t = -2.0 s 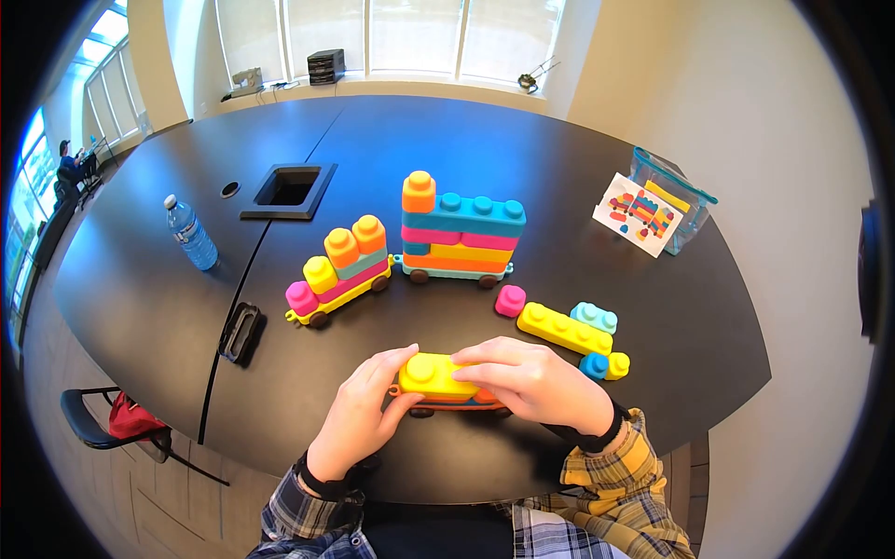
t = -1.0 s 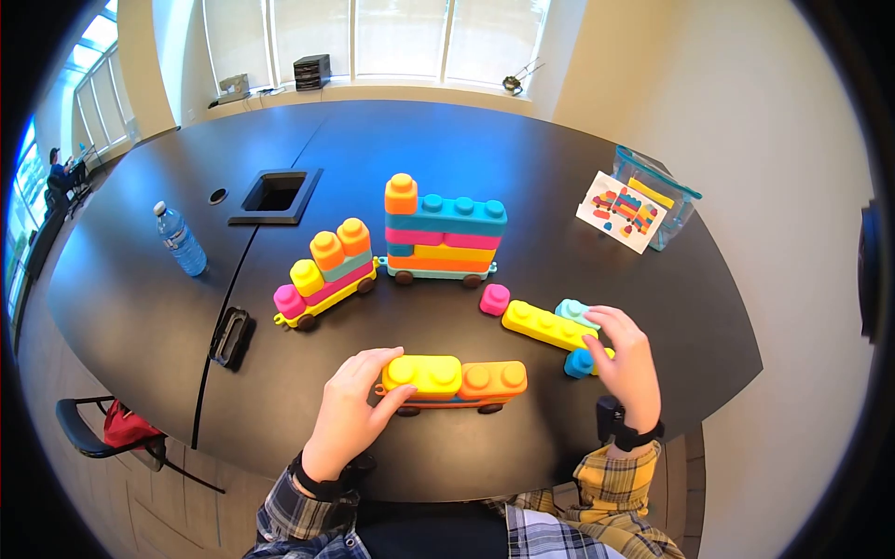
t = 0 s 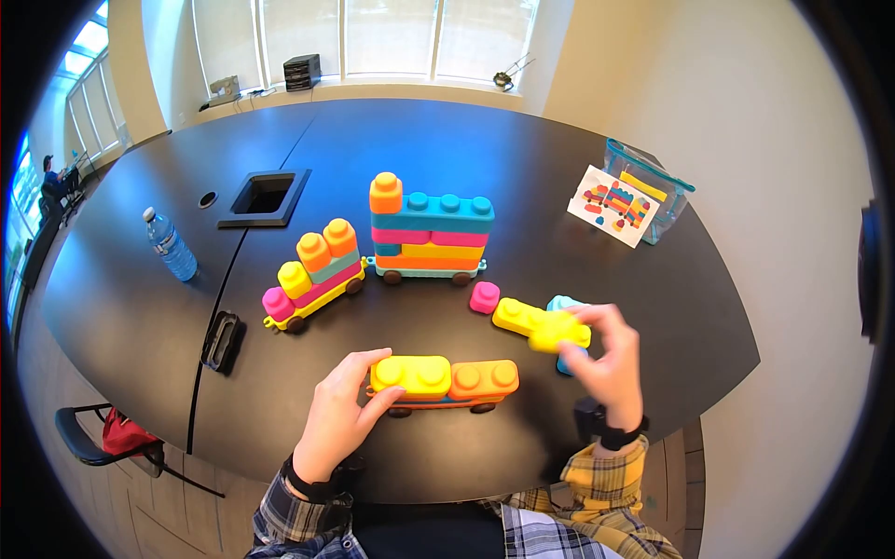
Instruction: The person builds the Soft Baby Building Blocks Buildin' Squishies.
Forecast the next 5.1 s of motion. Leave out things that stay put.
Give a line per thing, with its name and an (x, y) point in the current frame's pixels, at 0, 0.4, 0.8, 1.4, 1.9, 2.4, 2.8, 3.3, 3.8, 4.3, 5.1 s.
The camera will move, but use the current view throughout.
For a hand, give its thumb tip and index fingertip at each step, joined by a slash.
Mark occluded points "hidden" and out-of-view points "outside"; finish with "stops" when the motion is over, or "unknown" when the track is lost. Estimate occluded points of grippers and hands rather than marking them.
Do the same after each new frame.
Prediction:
yellow single-stud block: (554, 333) (466, 372) (465, 375) (461, 372) (461, 372) (461, 372) (461, 372) (461, 372) (461, 372) (461, 372) hidden
blue single-stud block: (566, 365) (566, 365) (566, 365) (570, 360) (521, 371) (500, 369) (499, 368) (492, 383) stops
long yellow four-stud block: (529, 320) (529, 320) (529, 320) (529, 320) (529, 320) (529, 320) (529, 320) (538, 324) (539, 323) (474, 343) (440, 357)
right hand: (562, 340)/(575, 314) (462, 382)/(474, 352) (472, 381)/(480, 343) (577, 359)/(588, 349) (536, 376)/(543, 351) (505, 377)/(512, 360) (501, 375)/(511, 360) (564, 336)/(575, 308) (572, 344)/(585, 322) (539, 366)/(547, 323) (499, 378)/(502, 337)

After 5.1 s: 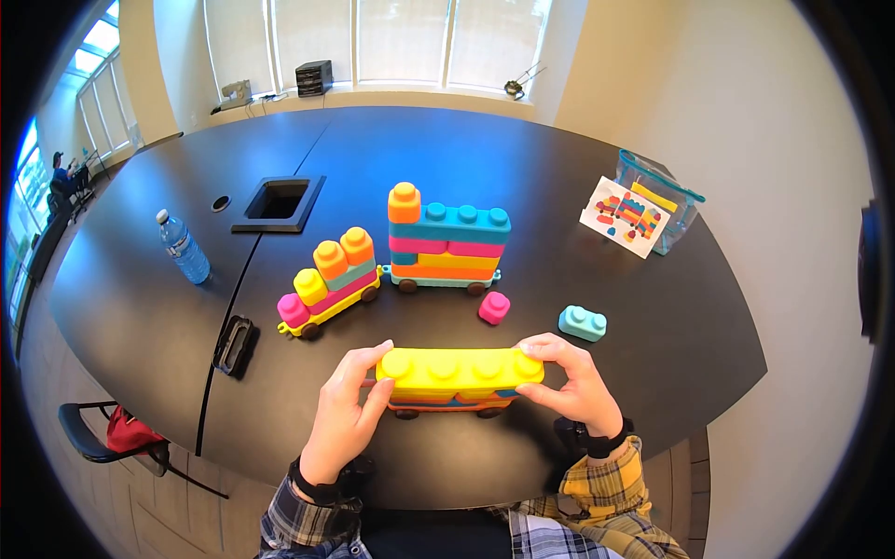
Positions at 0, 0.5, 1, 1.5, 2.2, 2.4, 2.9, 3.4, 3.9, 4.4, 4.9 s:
orange toy wagon with stacked blocks: (449, 400) (449, 399) (449, 399) (449, 399) (448, 401) (449, 400) (449, 399) (449, 399) (448, 402) (476, 391) (554, 315)
yellow two-stud block: (422, 390) hidden hidden hidden hidden hidden hidden hidden hidden (447, 382) (540, 285)
blue single-stud block: (508, 393) (508, 393) (508, 393) (508, 393) (508, 393) (508, 393) (508, 393) (508, 393) (508, 393) (541, 387) (599, 320)
long yellow four-stud block: (460, 368) (459, 368) (457, 376) (457, 376) (457, 376) (457, 376) (457, 376) (457, 376) (457, 376) (487, 369) (568, 284)
light blue two-stud block: (582, 323) (582, 323) (574, 319) (566, 287) (463, 358) (465, 358) (465, 358) (465, 358) (465, 358) (500, 342) (582, 262)
pink single-stud block: (494, 307) (494, 307) (494, 307) (494, 307) (494, 307) (494, 307) (491, 307) (537, 341) (531, 355) (564, 347) (621, 288)
left hand: (391, 375)/(390, 339) (401, 378)/(393, 339) (405, 380)/(392, 341) (406, 379)/(393, 341) (403, 378)/(392, 340) (403, 378)/(392, 341) (403, 378)/(393, 340) (406, 377)/(393, 341) (404, 379)/(392, 338) (422, 377)/(411, 359) (502, 303)/(511, 256)
right hand: (514, 387)/(519, 348) (516, 384)/(519, 343) (566, 316)/(567, 294) (570, 309)/(580, 277) (481, 380)/(469, 331) (503, 350)/(489, 301) (496, 306)/(504, 295) (537, 331)/(552, 308) (511, 363)/(537, 330) (525, 389)/(528, 346) (583, 323)/(599, 292)

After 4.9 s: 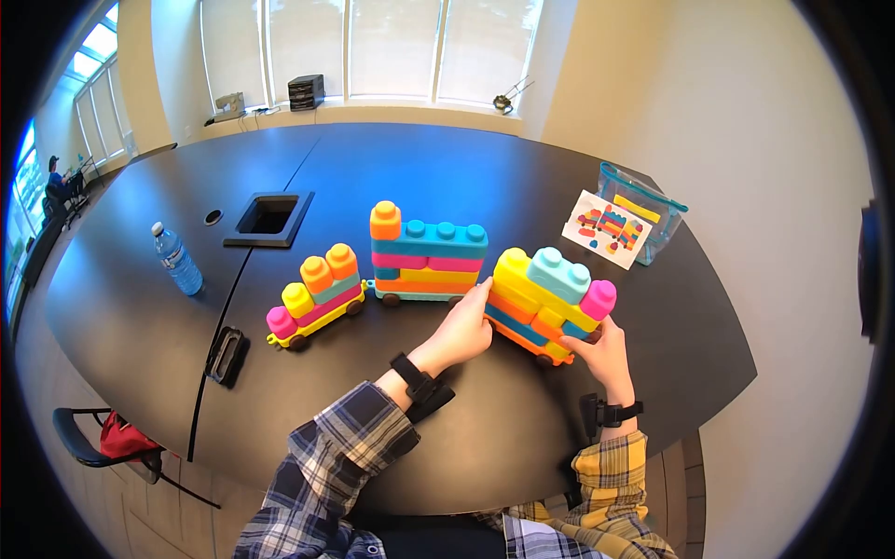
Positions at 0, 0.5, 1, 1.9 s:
left hand: (481, 316)/(490, 270) (481, 318)/(485, 268) (221, 415)/(233, 436) (113, 436)/(139, 455)
right hand: (562, 334)/(577, 304) (553, 337)/(574, 307) (663, 406)/(651, 411) (734, 462)/(706, 463)

